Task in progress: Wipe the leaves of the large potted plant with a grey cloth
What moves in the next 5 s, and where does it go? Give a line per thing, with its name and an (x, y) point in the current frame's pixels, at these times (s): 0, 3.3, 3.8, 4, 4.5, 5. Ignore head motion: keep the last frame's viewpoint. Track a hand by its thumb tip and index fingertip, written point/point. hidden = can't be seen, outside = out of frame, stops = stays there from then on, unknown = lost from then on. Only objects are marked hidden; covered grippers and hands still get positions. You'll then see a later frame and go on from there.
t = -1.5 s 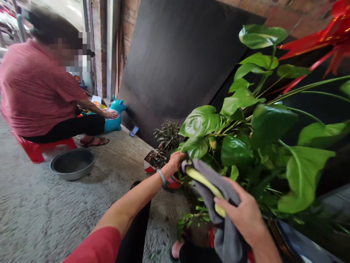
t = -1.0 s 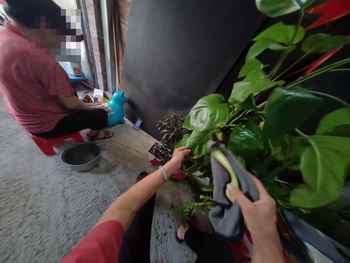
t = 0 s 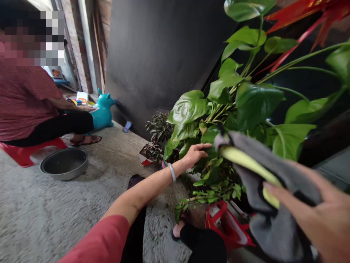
grey and yellow cloth: (269, 194) (188, 220) (197, 183) (205, 193) (205, 196) (202, 194)
right hand: (263, 175)/(273, 159) (192, 211)/(193, 210) (201, 176)/(207, 174) (207, 183)/(214, 182) (206, 184)/(216, 182) (201, 184)/(204, 172)

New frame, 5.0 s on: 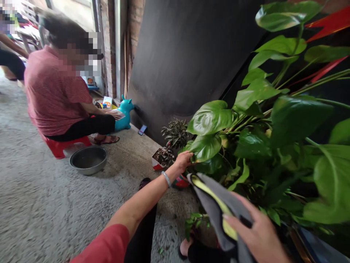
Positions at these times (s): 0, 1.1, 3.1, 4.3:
grey and yellow cloth: (224, 213) (196, 176) (200, 213) (207, 214)
right hand: (223, 202)/(225, 187) (197, 173)/(202, 167) (201, 203)/(208, 201) (209, 205)/(218, 207)

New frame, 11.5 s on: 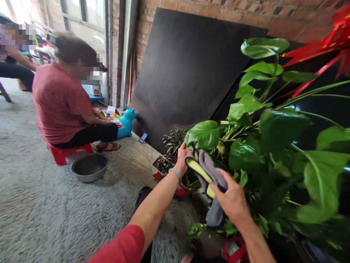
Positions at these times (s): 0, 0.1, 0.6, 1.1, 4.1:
grey and yellow cloth: (209, 183) (206, 196) (210, 198) (238, 226) (214, 216)
left hand: (186, 141)/(193, 136) (185, 142)/(192, 137) (183, 143)/(188, 139) (183, 161)/(186, 161) (209, 188)/(209, 185)
right hand: (214, 181)/(215, 168) (213, 191)/(212, 178) (217, 189)/(217, 176) (244, 211)/(246, 198) (221, 221)/(223, 210)

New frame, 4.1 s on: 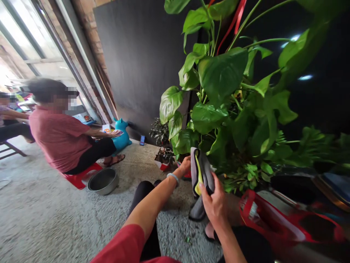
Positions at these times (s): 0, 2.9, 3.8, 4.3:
grey and yellow cloth: (201, 181) (265, 207) (220, 219) (206, 225)
left hand: (199, 160)/(200, 157) (205, 190)/(207, 178) (202, 198)/(201, 196) (194, 197)/(192, 197)
right hand: (204, 183)/(210, 174) (271, 205)/(276, 201) (229, 205)/(225, 192) (217, 224)/(214, 208)

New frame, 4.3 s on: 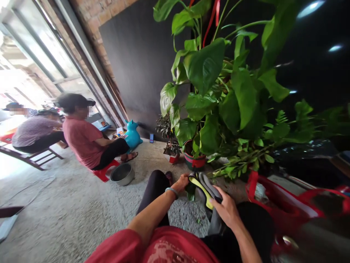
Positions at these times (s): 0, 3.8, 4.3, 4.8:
grey and yellow cloth: (206, 197) (188, 156) (188, 159) (196, 166)
left hand: (197, 179)/(196, 179) (182, 146)/(181, 146) (183, 147)/(182, 148) (194, 151)/(193, 150)
right hand: (215, 195)/(214, 185) (184, 148)/(194, 147) (184, 152)/(194, 150) (193, 160)/(205, 160)

